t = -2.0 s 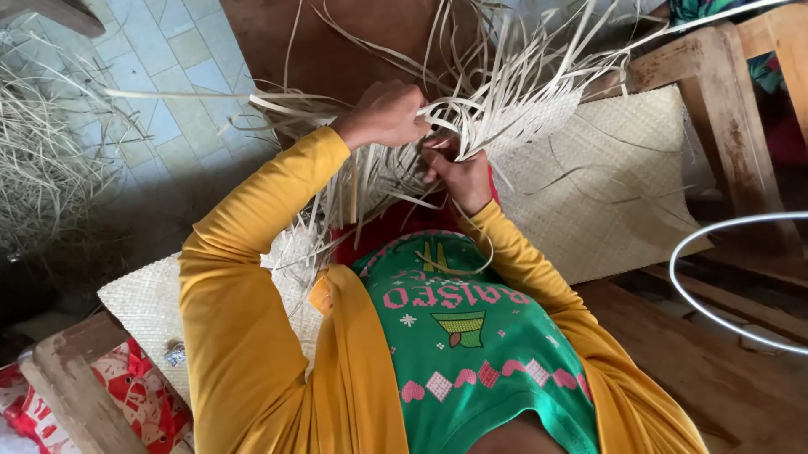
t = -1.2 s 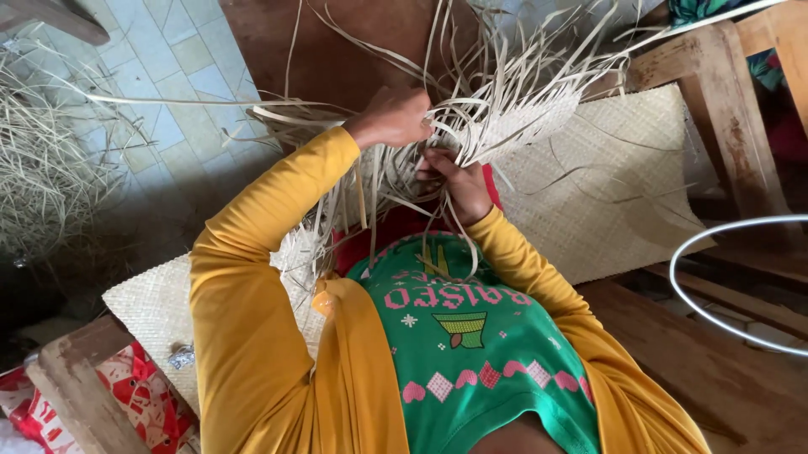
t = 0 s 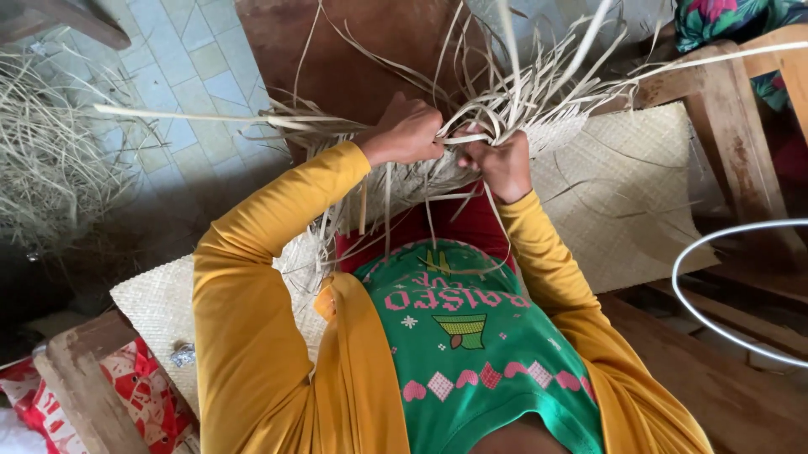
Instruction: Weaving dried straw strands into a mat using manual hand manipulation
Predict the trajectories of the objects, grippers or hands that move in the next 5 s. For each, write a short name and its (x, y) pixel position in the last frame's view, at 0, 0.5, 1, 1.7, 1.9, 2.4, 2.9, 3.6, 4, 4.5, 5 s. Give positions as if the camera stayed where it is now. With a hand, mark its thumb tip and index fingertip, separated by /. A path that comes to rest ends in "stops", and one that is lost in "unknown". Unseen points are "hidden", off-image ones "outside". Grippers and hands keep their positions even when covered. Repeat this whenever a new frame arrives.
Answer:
left hand: (440, 149)/(423, 146) (444, 154)/(436, 143) (447, 141)/(433, 132) (451, 140)/(432, 130) (450, 144)/(431, 137) (443, 149)/(426, 139) (439, 144)/(423, 140) (447, 147)/(434, 140) (440, 143)/(424, 136) (428, 128)/(412, 126) (434, 129)/(423, 121)
right hand: (463, 143)/(463, 147) (433, 176)/(435, 170) (456, 163)/(462, 152) (446, 163)/(444, 162) (441, 164)/(439, 161) (463, 144)/(464, 139) (457, 138)/(454, 153) (445, 160)/(456, 161) (616, 155)/(500, 155) (598, 167)/(576, 192) (412, 187)/(421, 142)

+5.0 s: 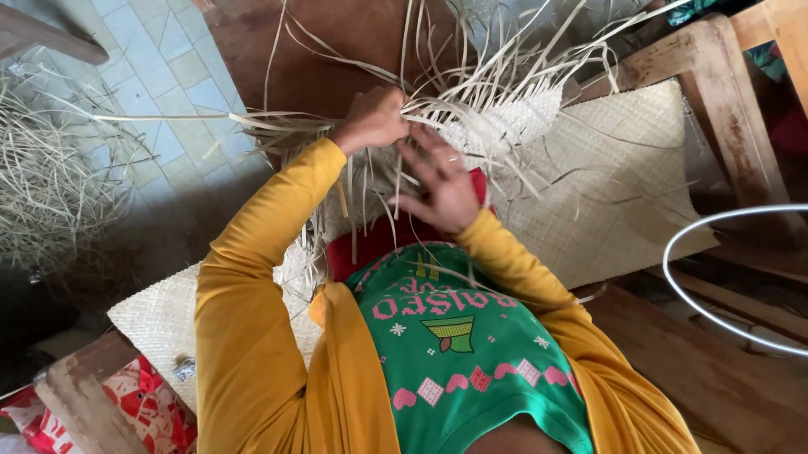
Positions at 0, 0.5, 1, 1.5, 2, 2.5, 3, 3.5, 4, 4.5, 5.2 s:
left hand: (415, 129)/(404, 121) (448, 75)/(448, 74) (474, 3)/outside outside (444, 164)/(454, 161) (446, 198)/(429, 198) (436, 192)/(423, 190) (444, 201)/(432, 197) (445, 201)/(434, 200) (427, 168)/(435, 169) (449, 146)/(450, 135)
right hand: (393, 194)/(398, 147) (398, 178)/(382, 166) (399, 190)/(388, 171) (392, 203)/(395, 163) (450, 226)/(446, 223) (512, 147)/(509, 135) (438, 125)/(430, 119) (429, 130)/(443, 131) (433, 136)/(451, 135) (441, 144)/(445, 137) (446, 166)/(447, 166)

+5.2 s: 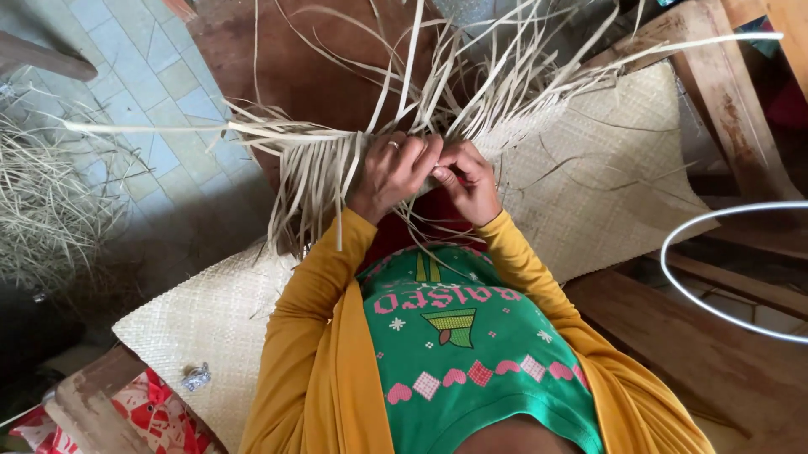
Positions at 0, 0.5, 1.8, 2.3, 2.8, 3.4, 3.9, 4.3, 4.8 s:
left hand: (434, 149)/(435, 138) (441, 125)/(451, 113) (434, 145)/(417, 150) (338, 119)/(334, 95) (242, 34)/(220, 57) (362, 121)/(337, 131) (343, 110)/(323, 138) (315, 92)/(331, 76) (386, 122)/(374, 128)
right hand: (434, 168)/(434, 168) (432, 171)/(434, 170) (428, 156)/(428, 150) (422, 150)/(420, 150) (416, 146)/(413, 134) (443, 131)/(439, 125) (399, 121)/(404, 131) (416, 112)/(419, 112) (401, 128)/(415, 111)

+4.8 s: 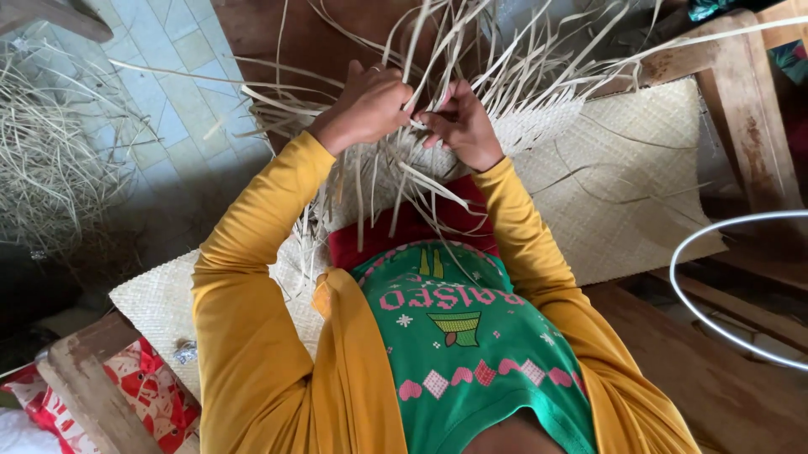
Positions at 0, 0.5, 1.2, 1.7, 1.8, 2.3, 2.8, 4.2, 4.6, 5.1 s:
left hand: (406, 111)/(393, 116) (406, 122)/(388, 115) (401, 123)/(381, 129) (402, 122)/(377, 132) (400, 119)/(378, 131) (392, 118)/(381, 124) (396, 123)/(381, 123) (410, 131)/(388, 144) (397, 147)/(396, 147) (404, 129)/(385, 143)
right hand: (421, 119)/(437, 102) (426, 115)/(437, 104) (434, 112)/(431, 111) (409, 118)/(419, 110) (409, 118)/(421, 108) (402, 137)/(403, 140) (411, 161)/(391, 155) (409, 153)/(408, 152) (428, 124)/(419, 135) (422, 118)/(419, 118)

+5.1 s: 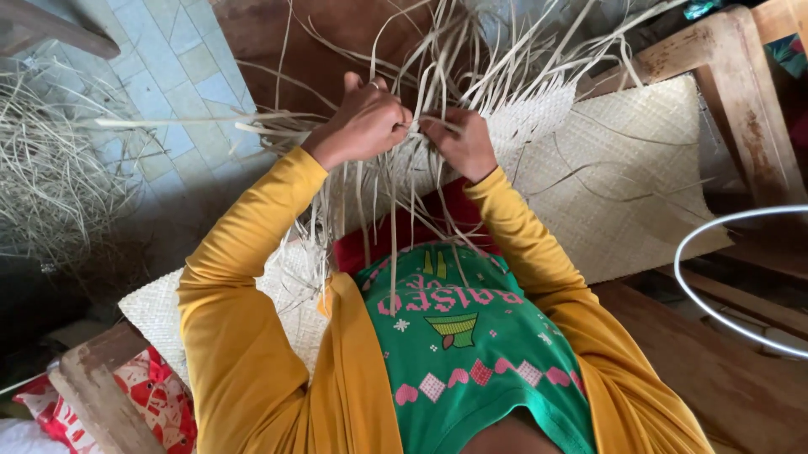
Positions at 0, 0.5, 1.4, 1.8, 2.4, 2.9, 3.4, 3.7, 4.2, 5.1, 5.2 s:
left hand: (405, 132)/(387, 146) (408, 129)/(401, 146) (421, 133)/(395, 144) (415, 146)/(404, 153) (422, 136)/(399, 148) (424, 140)/(406, 149) (416, 129)/(403, 145) (421, 133)/(413, 141) (435, 123)/(421, 139) (408, 127)/(404, 139) (416, 128)/(404, 139)
right hand: (423, 121)/(420, 121) (408, 154)/(412, 157) (416, 151)/(413, 159) (437, 129)/(427, 136) (437, 121)/(440, 125) (430, 128)/(428, 135) (436, 121)/(440, 127) (425, 153)/(421, 151) (420, 160)/(414, 150) (431, 154)/(427, 148) (428, 160)/(420, 150)

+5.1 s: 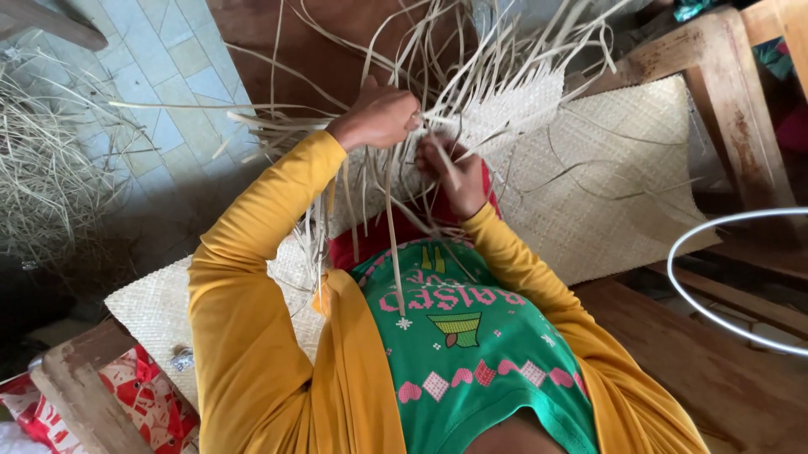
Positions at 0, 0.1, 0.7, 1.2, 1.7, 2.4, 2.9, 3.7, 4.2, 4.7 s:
left hand: (405, 121)/(401, 132) (413, 122)/(401, 133) (429, 136)/(410, 138) (419, 138)/(407, 143) (423, 132)/(400, 131) (425, 128)/(404, 136) (432, 136)/(409, 140) (427, 139)/(408, 138) (433, 135)/(412, 138) (411, 129)/(406, 134)
right hand: (428, 148)/(424, 142) (425, 154)/(417, 144) (426, 155)/(421, 150) (435, 163)/(427, 159) (443, 123)/(449, 145) (425, 154)/(421, 154) (434, 151)/(431, 148) (451, 129)/(451, 132) (431, 150)/(429, 146) (542, 193)/(481, 177)

